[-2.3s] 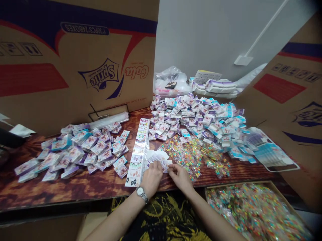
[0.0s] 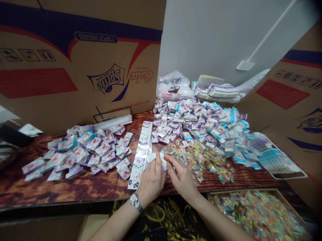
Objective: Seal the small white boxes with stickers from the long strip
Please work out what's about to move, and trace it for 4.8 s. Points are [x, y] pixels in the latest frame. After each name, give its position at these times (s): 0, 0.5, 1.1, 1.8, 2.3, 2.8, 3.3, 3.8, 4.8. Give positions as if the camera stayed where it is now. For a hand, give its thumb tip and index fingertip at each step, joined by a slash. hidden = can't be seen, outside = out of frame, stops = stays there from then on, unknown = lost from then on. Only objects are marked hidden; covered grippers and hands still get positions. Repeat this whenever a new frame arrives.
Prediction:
small white and purple box: [163, 163] [163, 139] hidden hidden hidden hidden hidden hidden hidden
left hand: [162, 170]/[159, 152] [164, 169]/[161, 153] [159, 173]/[162, 172] [165, 172]/[166, 159] [162, 169]/[163, 158] [161, 168]/[160, 155] [160, 168]/[161, 156] [163, 169]/[161, 153] [163, 171]/[159, 154]
right hand: [168, 165]/[162, 156] [171, 138]/[170, 133] [170, 171]/[168, 168] [170, 166]/[172, 161] [168, 165]/[170, 160] [169, 168]/[165, 161] [165, 168]/[165, 167] [169, 165]/[167, 158] [166, 162]/[162, 160]

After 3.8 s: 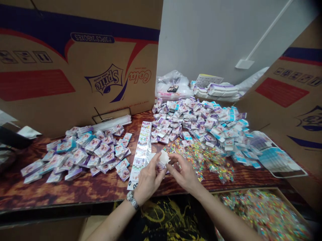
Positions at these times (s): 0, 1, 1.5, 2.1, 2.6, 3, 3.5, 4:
left hand: [163, 169]/[160, 154] [163, 172]/[159, 154] [157, 170]/[153, 151] [163, 175]/[165, 168] [161, 175]/[163, 171] [165, 171]/[164, 158] [164, 170]/[161, 159] [165, 172]/[164, 161]
right hand: [169, 166]/[167, 158] [165, 162]/[162, 161] [164, 175]/[156, 161] [171, 150]/[170, 146] [169, 167]/[168, 169] [170, 165]/[171, 169] [170, 166]/[167, 161] [171, 159]/[167, 156]

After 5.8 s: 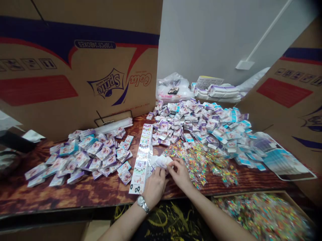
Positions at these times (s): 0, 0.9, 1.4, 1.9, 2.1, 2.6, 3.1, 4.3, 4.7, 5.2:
small white and purple box: [163, 165] [161, 167] [156, 168] [156, 168] [156, 145] hidden hidden hidden hidden hidden
small white and purple box: hidden hidden hidden hidden hidden [162, 173] [161, 172] [158, 169] [157, 167] [154, 166]
left hand: [164, 178]/[165, 169] [159, 176]/[160, 163] [157, 174]/[152, 154] [156, 170]/[151, 151] [158, 166]/[147, 148] [165, 179]/[163, 167] [164, 178]/[161, 166] [158, 177]/[158, 165] [157, 175]/[152, 156] [153, 173]/[148, 153]
right hand: [170, 166]/[169, 167] [167, 166]/[161, 163] [160, 166]/[153, 163] [157, 166]/[151, 161] [163, 137]/[159, 135] [166, 170]/[163, 165] [166, 167]/[164, 163] [165, 167]/[160, 166] [160, 164]/[156, 163] [157, 172]/[151, 159]

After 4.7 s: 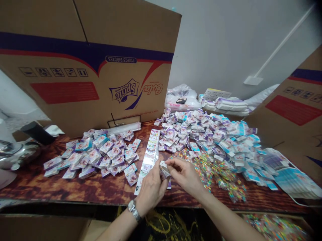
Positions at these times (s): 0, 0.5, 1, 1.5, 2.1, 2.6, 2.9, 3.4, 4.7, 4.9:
small white and purple box: [165, 169] [162, 168] [182, 130] hidden hidden hidden hidden hidden hidden hidden
small white and purple box: hidden hidden hidden [164, 174] [169, 168] [167, 170] [167, 172] [165, 173] hidden hidden
small white and purple box: hidden hidden hidden hidden hidden hidden hidden hidden [165, 172] [171, 168]
left hand: [164, 179]/[161, 159] [160, 176]/[157, 155] [165, 174]/[161, 157] [170, 192]/[172, 184] [167, 178]/[167, 161] [166, 178]/[167, 164] [166, 180]/[166, 167] [163, 180]/[162, 161] [170, 193]/[173, 182] [170, 182]/[169, 167]
right hand: [168, 167]/[164, 165] [165, 174]/[160, 161] [179, 135]/[183, 127] [172, 174]/[169, 170] [172, 170]/[171, 172] [172, 173]/[167, 170] [170, 165]/[166, 166] [169, 175]/[162, 167] [172, 172]/[170, 171] [174, 169]/[172, 171]

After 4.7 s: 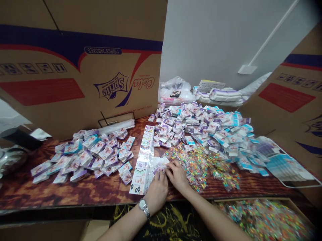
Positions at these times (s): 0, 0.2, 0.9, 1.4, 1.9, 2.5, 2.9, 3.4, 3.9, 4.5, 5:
small white and purple box: [160, 168] [165, 164] [159, 168] [157, 169] [155, 168] hidden hidden hidden hidden hidden hidden
small white and purple box: hidden hidden hidden hidden hidden [160, 170] [160, 169] [162, 165] [160, 167] [156, 169] [170, 122]
left hand: [166, 188]/[169, 177] [165, 178]/[164, 163] [158, 176]/[158, 163] [158, 177]/[152, 159] [153, 174]/[151, 155] [162, 185]/[165, 176] [164, 188]/[166, 179] [160, 175]/[160, 160] [160, 176]/[160, 165] [156, 174]/[154, 156] [162, 179]/[163, 166]
right hand: [167, 168]/[166, 167] [169, 165]/[167, 167] [164, 173]/[159, 170] [161, 167]/[157, 166] [158, 173]/[152, 162] [168, 153]/[166, 147] [166, 169]/[165, 166] [163, 167]/[162, 169] [166, 166]/[160, 163] [162, 173]/[154, 164] [172, 132]/[172, 125]

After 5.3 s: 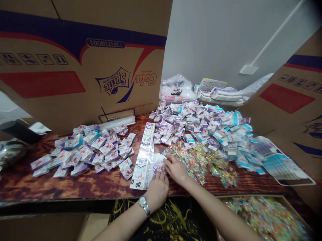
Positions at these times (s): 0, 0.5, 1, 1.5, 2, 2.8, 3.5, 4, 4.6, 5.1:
small white and purple box: [159, 168] [164, 160] [160, 161] [159, 164] [157, 165] hidden hidden hidden hidden hidden
small white and purple box: hidden hidden hidden hidden hidden [159, 170] [160, 161] [159, 164] [156, 164] [173, 122]
left hand: [167, 186]/[168, 177] [163, 173]/[162, 157] [159, 170]/[157, 155] [160, 171]/[155, 154] [156, 171]/[154, 151] [169, 189]/[168, 182] [158, 170]/[157, 157] [159, 171]/[158, 160] [155, 171]/[152, 152] [163, 175]/[164, 163]
right hand: [166, 166]/[163, 162] [167, 160]/[165, 161] [165, 168]/[160, 162] [163, 161]/[159, 159] [161, 167]/[154, 160] [165, 166]/[163, 162] [163, 162]/[162, 164] [166, 160]/[161, 158] [161, 168]/[154, 159] [170, 128]/[172, 119]

